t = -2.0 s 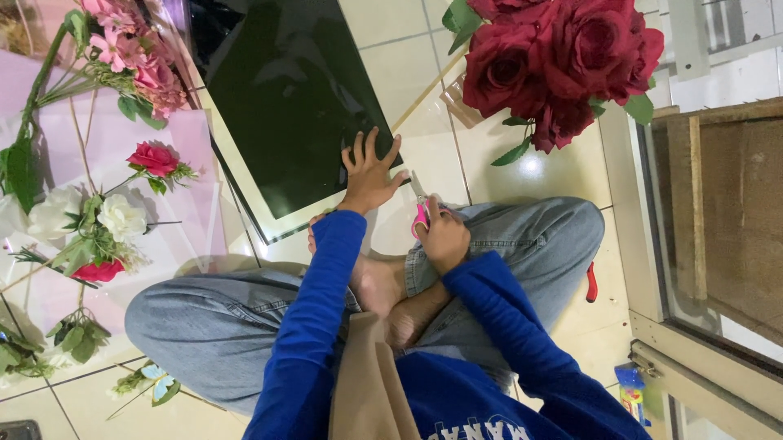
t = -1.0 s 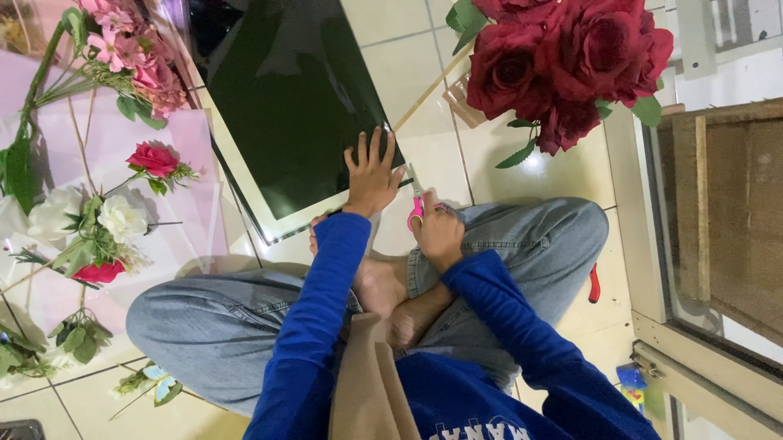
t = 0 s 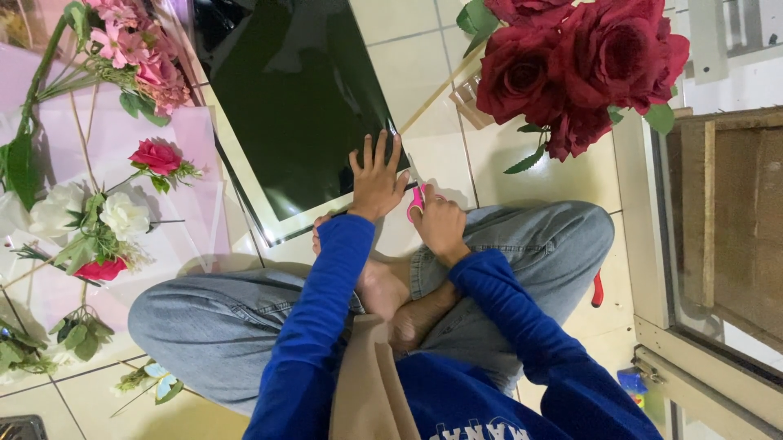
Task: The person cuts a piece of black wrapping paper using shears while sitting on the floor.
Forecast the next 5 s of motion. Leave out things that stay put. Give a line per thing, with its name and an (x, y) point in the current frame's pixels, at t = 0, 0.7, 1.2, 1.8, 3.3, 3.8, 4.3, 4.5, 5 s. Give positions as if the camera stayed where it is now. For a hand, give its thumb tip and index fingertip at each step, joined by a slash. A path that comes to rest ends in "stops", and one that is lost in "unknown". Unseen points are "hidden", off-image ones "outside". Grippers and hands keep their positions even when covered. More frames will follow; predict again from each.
left hand: (408, 175)/(399, 138) (404, 184)/(404, 155) (408, 182)/(402, 152) (408, 185)/(403, 154) (408, 170)/(400, 139) (408, 171)/(401, 140) (408, 172)/(401, 142) (403, 170)/(400, 142) (396, 165)/(393, 136)
right hand: (414, 210)/(429, 188) (418, 228)/(432, 205) (415, 223)/(431, 201) (415, 215)/(428, 192) (414, 210)/(429, 187) (415, 208)/(428, 184) (412, 202)/(425, 180) stops

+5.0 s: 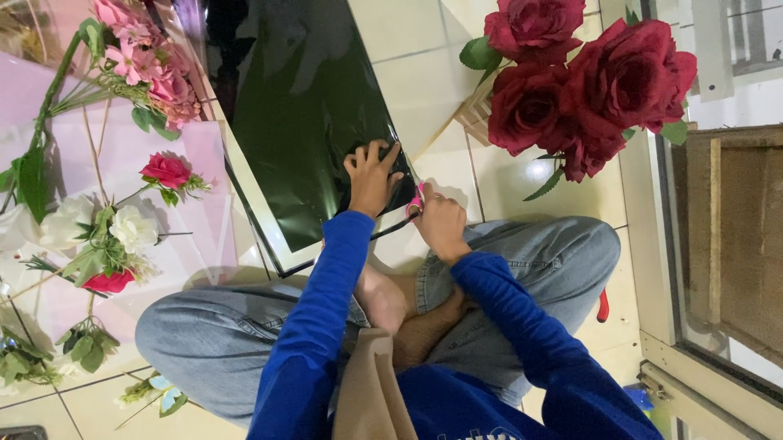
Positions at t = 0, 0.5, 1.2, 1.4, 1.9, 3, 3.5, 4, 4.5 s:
pink-handled scissors: (417, 193) (413, 186) (410, 178) (412, 184) (414, 196) (410, 183) (411, 180) (407, 171) (406, 170)
left hand: (400, 176)/(398, 148) (398, 173)/(397, 147) (396, 167)/(394, 136) (399, 176)/(397, 143) (401, 187)/(393, 143) (400, 177)/(393, 138) (398, 167)/(390, 127) (398, 168)/(390, 127) (390, 142)/(387, 117)
right hand: (414, 211)/(427, 188) (413, 202)/(425, 178) (409, 192)/(422, 171) (410, 202)/(423, 179) (412, 212)/(425, 192) (411, 198)/(423, 173) (410, 195)/(424, 168) (406, 186)/(421, 160) (406, 186)/(421, 160)

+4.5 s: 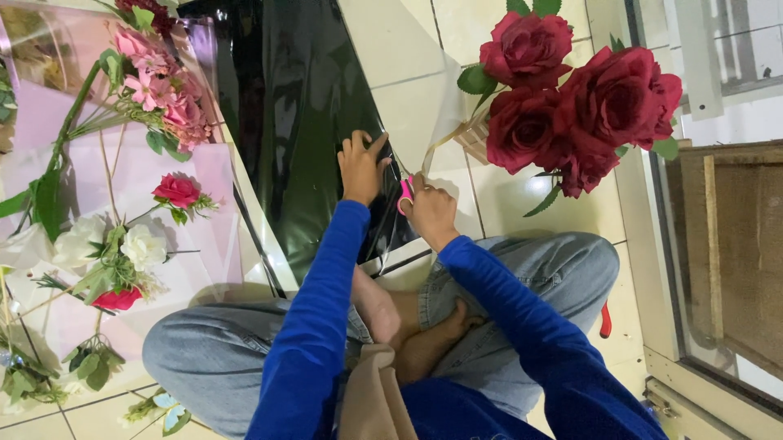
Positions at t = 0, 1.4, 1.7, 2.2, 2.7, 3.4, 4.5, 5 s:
pink-handled scissors: (405, 187) (403, 183) (402, 180) (402, 175) (399, 172) (397, 165) (402, 176) (401, 173)
left hand: (389, 161)/(386, 137) (389, 164)/(383, 132) (389, 164)/(382, 132) (389, 163)/(382, 133) (384, 150)/(381, 131) (384, 149)/(377, 121) (391, 170)/(383, 136) (392, 173)/(383, 135)
right hand: (405, 203)/(419, 178) (404, 200)/(418, 177) (402, 196)/(416, 181) (402, 190)/(415, 171) (402, 189)/(415, 163) (398, 177)/(410, 157) (405, 189)/(414, 180) (403, 185)/(413, 174)

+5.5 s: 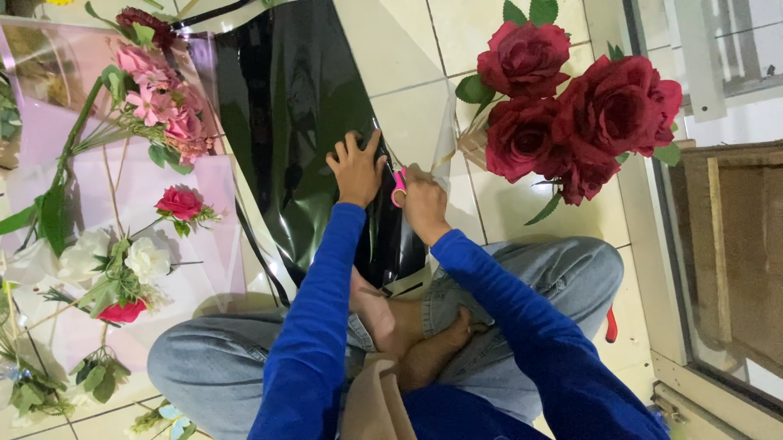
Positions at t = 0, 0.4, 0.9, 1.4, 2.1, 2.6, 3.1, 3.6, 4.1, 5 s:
pink-handled scissors: (398, 180) (398, 173) (396, 171) (393, 169) (391, 166) (390, 163) stops
black wrapping paper sheet: (310, 149) (311, 148) (310, 152) (309, 154) (310, 157) (310, 160) (311, 163) (311, 164) (310, 165) (307, 169)
left hand: (383, 159)/(378, 135) (385, 159)/(377, 131) (387, 164)/(376, 126) (388, 167)/(374, 125) (387, 171)/(373, 125) (385, 171)/(369, 117) (372, 179)/(363, 112) (381, 178)/(364, 115) (368, 139)/(364, 120) (368, 141)/(361, 120)
right hand: (400, 192)/(409, 176) (399, 186)/(409, 173) (396, 185)/(409, 172) (396, 185)/(410, 163) (393, 180)/(405, 164) (391, 177)/(404, 163) (394, 173)/(403, 161) (394, 169)/(403, 159) (395, 171)/(400, 155) (395, 171)/(400, 148)

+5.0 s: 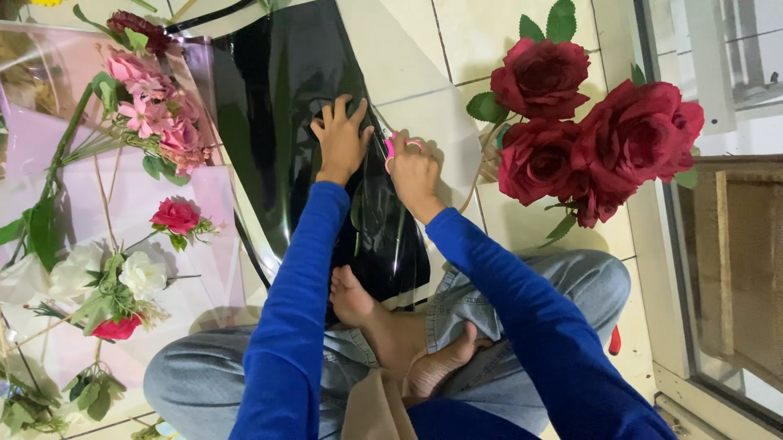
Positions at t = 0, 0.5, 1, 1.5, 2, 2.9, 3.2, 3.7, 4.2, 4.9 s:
pink-handled scissors: (389, 144) (388, 145) (387, 144) (386, 140) (382, 132) (375, 114) (372, 102) (367, 90) (383, 77) (419, 112)
left hand: (370, 126)/(364, 104) (371, 127)/(364, 104) (371, 127)/(364, 104) (370, 127)/(363, 103) (370, 127)/(362, 105) (370, 129)/(362, 104) (368, 129)/(362, 104) (369, 130)/(362, 105) (381, 133)/(360, 106) (329, 109)/(321, 96)
right hand: (398, 157)/(404, 133) (399, 154)/(403, 132) (398, 149)/(401, 134) (397, 143)/(400, 129) (397, 140)/(398, 125) (380, 127)/(392, 106) (380, 115)/(389, 97) (383, 97)/(385, 83) (383, 97)/(397, 85) (405, 167)/(415, 166)

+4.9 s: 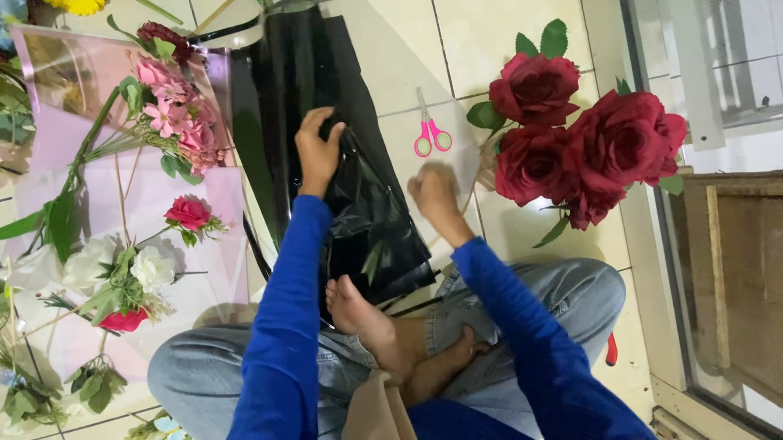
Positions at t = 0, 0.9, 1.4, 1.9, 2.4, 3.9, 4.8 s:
pink-handled scissors: (428, 130) (428, 130) (424, 124) (420, 119) (415, 108) (397, 180) (424, 157)
black wrapping paper sheet: (312, 159) (318, 185) (353, 138) (327, 129) (310, 120) (316, 130) (276, 173)
left hand: (342, 124)/(335, 111) (207, 87)/(220, 75) (290, 181)/(284, 177) (280, 220)/(278, 217) (251, 222)/(249, 209) (205, 194)/(172, 140) (263, 227)/(266, 227)
right hand: (412, 180)/(422, 180) (420, 197)/(412, 204) (434, 188)/(431, 184) (426, 146)/(418, 140) (413, 125)/(417, 116) (407, 190)/(400, 166) (409, 170)/(420, 151)

